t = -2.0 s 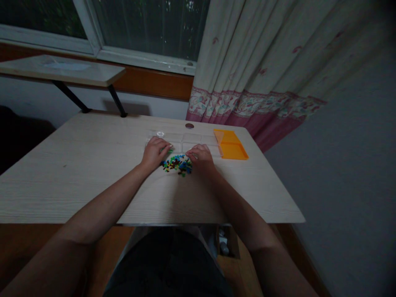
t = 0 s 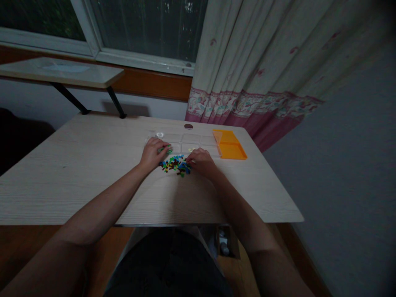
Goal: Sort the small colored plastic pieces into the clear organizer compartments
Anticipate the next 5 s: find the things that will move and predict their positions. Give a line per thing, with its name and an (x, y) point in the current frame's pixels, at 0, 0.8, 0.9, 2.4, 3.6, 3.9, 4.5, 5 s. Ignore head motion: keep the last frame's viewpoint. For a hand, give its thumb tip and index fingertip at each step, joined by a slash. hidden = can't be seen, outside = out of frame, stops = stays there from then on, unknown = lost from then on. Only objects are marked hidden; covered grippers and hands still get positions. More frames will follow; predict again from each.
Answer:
small green plastic piece: hidden hidden hidden (187, 155) (179, 152) (173, 148) (167, 146) hidden
left hand: (170, 147)/(171, 146) (170, 148)/(171, 146) (170, 148)/(171, 146) (172, 150)/(175, 148) (177, 154)/(180, 150) (173, 150)/(175, 148) (167, 145)/(164, 147) (166, 146)/(167, 145)
right hand: (189, 162)/(187, 162) (191, 156)/(187, 154) (190, 156)/(187, 155) (188, 156)/(185, 155) (181, 152)/(178, 154) (183, 153)/(179, 152) (187, 161)/(185, 159) (185, 160)/(185, 160)

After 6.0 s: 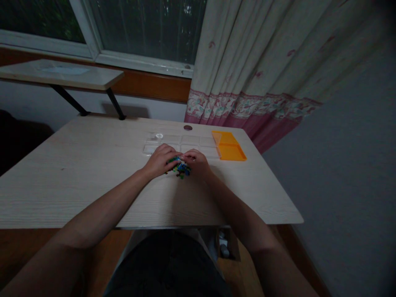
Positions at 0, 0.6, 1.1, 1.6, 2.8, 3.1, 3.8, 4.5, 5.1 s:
small green plastic piece: (181, 157) (179, 156) (179, 156) (166, 147) hidden hidden hidden hidden hidden
small green plastic piece: hidden hidden hidden hidden (187, 157) (184, 156) (179, 155) (168, 148) hidden
left hand: (180, 162)/(183, 155) (178, 159)/(180, 156) (177, 157)/(178, 156) (166, 146)/(166, 149) (164, 147)/(167, 144) (171, 152)/(175, 149) (178, 159)/(181, 155) (167, 147)/(165, 148) (164, 144)/(167, 144)
right hand: (181, 157)/(181, 159) (181, 156)/(180, 158) (181, 155)/(179, 157) (190, 162)/(191, 163) (187, 157)/(186, 158) (185, 155)/(184, 156) (180, 156)/(179, 158) (186, 156)/(184, 156) (185, 169)/(184, 168)

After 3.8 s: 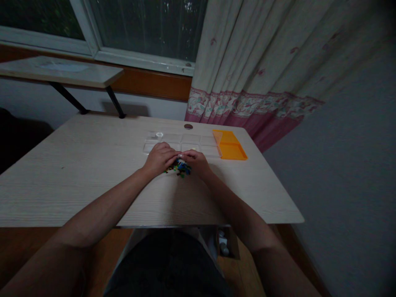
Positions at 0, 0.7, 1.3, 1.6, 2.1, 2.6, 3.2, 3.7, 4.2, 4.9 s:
small green plastic piece: (179, 154) (169, 147) hidden hidden hidden hidden hidden hidden hidden hidden
small green plastic piece: hidden hidden hidden hidden hidden hidden (185, 162) (181, 158) (181, 156) (180, 155)
left hand: (179, 158)/(181, 154) (168, 146)/(166, 147) (165, 143)/(168, 143) (165, 144)/(168, 142) (165, 144)/(168, 142) (166, 144)/(169, 144) (173, 151)/(174, 151) (179, 160)/(181, 160) (178, 157)/(177, 157) (178, 157)/(179, 157)
right hand: (180, 155)/(179, 156) (186, 154)/(184, 154) (185, 168)/(184, 167) (186, 167)/(185, 168) (185, 165)/(184, 166) (185, 168)/(184, 168) (184, 163)/(184, 164) (181, 160)/(182, 161) stops

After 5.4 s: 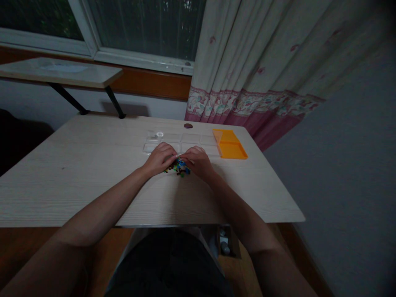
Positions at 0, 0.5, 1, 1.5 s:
small green plastic piece: (178, 155) (171, 148) (171, 148) (166, 145)
left hand: (178, 157)/(176, 158) (170, 148)/(169, 149) (171, 148)/(170, 150) (165, 146)/(166, 146)

